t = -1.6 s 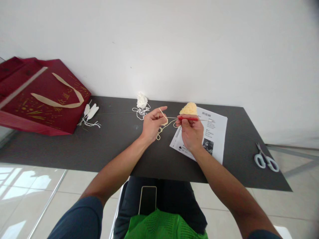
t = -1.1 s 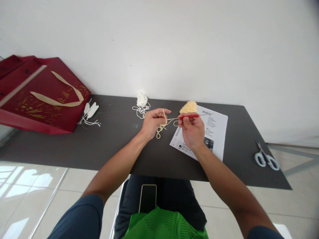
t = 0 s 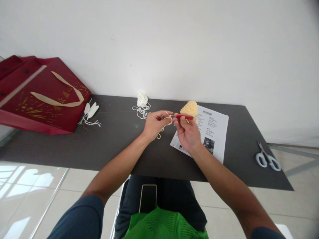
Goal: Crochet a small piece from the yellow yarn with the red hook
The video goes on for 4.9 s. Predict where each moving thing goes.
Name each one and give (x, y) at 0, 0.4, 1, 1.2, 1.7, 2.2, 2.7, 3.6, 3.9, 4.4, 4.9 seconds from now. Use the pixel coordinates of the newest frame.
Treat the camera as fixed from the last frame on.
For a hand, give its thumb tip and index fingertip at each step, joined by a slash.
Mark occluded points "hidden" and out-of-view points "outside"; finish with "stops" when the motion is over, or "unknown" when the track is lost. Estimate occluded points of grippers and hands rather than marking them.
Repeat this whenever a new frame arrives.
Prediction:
red crochet hook: (184, 117) (182, 118) (182, 117) (183, 118) (190, 119) (189, 120) (185, 128) (181, 128) (188, 119) (187, 123) (191, 117)
left hand: (174, 119)/(173, 113) (172, 119)/(170, 108) (172, 120)/(170, 109) (171, 119)/(170, 109) (169, 118)/(168, 108) (168, 117)/(166, 109) (166, 116)/(163, 109) (169, 116)/(167, 107) (173, 118)/(170, 107) (167, 120)/(169, 111) (170, 121)/(170, 112)
right hand: (182, 116)/(181, 115) (179, 117)/(179, 115) (178, 117)/(179, 118) (178, 117)/(179, 117) (183, 117)/(187, 118) (181, 119)/(185, 119) (175, 126)/(176, 123) (174, 125)/(174, 121) (181, 119)/(183, 118) (179, 122)/(181, 121) (184, 116)/(187, 118)

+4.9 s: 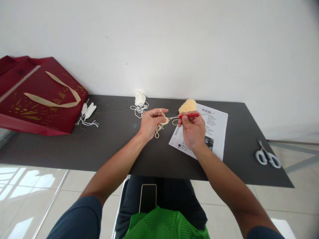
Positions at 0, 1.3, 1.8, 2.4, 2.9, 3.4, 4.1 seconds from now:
red crochet hook: (189, 116) (177, 129) (187, 115) (189, 116) (188, 116) (186, 115) (181, 117)
left hand: (167, 120)/(168, 111) (168, 113)/(166, 106) (169, 117)/(168, 107) (166, 119)/(168, 111) (164, 121)/(168, 116) (169, 118)/(169, 116) (170, 119)/(170, 109)
right hand: (181, 115)/(185, 116) (170, 127)/(169, 122) (181, 114)/(183, 114) (181, 116)/(185, 116) (182, 117)/(185, 117) (182, 114)/(182, 115) (176, 115)/(177, 115)

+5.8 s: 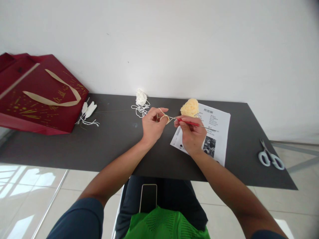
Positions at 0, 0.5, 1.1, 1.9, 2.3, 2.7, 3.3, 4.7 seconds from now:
red crochet hook: (189, 123) (184, 127) (179, 130) (187, 121) (189, 120) (191, 117) (187, 115) (180, 127)
right hand: (180, 122)/(183, 120) (177, 125)/(177, 122) (174, 127)/(171, 122) (180, 121)/(181, 119) (182, 118)/(184, 118) (183, 117)/(186, 117) (183, 114)/(182, 114) (174, 126)/(172, 120)

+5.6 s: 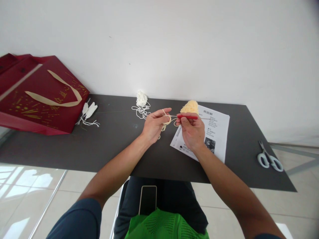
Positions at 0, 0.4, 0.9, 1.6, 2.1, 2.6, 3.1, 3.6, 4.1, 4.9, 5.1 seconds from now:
red crochet hook: (188, 117) (192, 116) (193, 117) (187, 117) (184, 118) (185, 117) (188, 117) (192, 119) (190, 125) (179, 130) (183, 125)
left hand: (172, 118)/(170, 109) (171, 118)/(171, 109) (168, 122)/(171, 116) (173, 120)/(173, 115) (173, 120)/(173, 112) (171, 120)/(173, 112) (171, 120)/(171, 112) (170, 119)/(170, 112) (168, 118)/(169, 113) (169, 115)/(167, 108) (169, 116)/(168, 108)
right hand: (181, 116)/(182, 115) (185, 116)/(188, 116) (186, 117)/(188, 117) (183, 115)/(183, 115) (180, 116)/(180, 116) (181, 116)/(182, 116) (183, 116)/(184, 117) (185, 119)/(188, 119) (181, 123)/(184, 122) (172, 129)/(172, 124) (176, 124)/(177, 121)

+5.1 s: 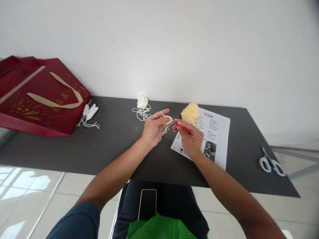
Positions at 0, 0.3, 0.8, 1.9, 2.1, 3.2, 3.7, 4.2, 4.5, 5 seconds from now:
red crochet hook: (184, 127) (191, 123) (193, 122) (186, 120) (186, 120) (181, 132) (189, 121) (194, 120) stops
small yellow crochet piece: (168, 121) (171, 124) (168, 123) (168, 122) (168, 123) (169, 123) (170, 124) (169, 125) (168, 126) (164, 128)
left hand: (170, 119)/(169, 110) (174, 121)/(172, 117) (169, 123)/(172, 123) (173, 121)/(171, 114) (174, 121)/(172, 117) (172, 117)/(168, 110) (174, 121)/(170, 110) (172, 122)/(172, 112) (169, 123)/(173, 115) (168, 126)/(173, 120)
right hand: (177, 127)/(178, 123) (184, 122)/(186, 121) (185, 121)/(187, 122) (183, 118)/(183, 118) (183, 119)/(183, 118) (172, 132)/(174, 127) (184, 119)/(186, 119) (187, 119)/(191, 119) (187, 119)/(191, 119) (186, 121)/(190, 121)

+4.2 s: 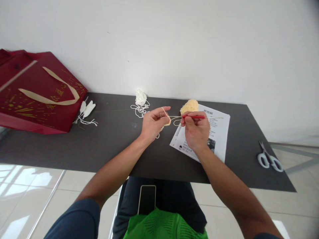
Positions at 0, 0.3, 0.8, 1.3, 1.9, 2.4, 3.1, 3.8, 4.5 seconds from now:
red crochet hook: (193, 117) (193, 116) (192, 117) (191, 116) (183, 118) (186, 118) (193, 119) (192, 121) (191, 121)
left hand: (171, 118)/(171, 108) (167, 120)/(172, 112) (166, 123)/(172, 116) (168, 121)/(171, 117) (174, 120)/(173, 110) (169, 120)/(170, 108) (170, 118)/(169, 107) (169, 117)/(169, 107) (168, 116)/(166, 108)
right hand: (186, 115)/(190, 116) (186, 115)/(190, 116) (185, 118)/(189, 117) (186, 116)/(188, 117) (180, 116)/(181, 117) (181, 116)/(183, 117) (185, 117)/(190, 118) (184, 118)/(189, 119) (183, 119)/(186, 119)

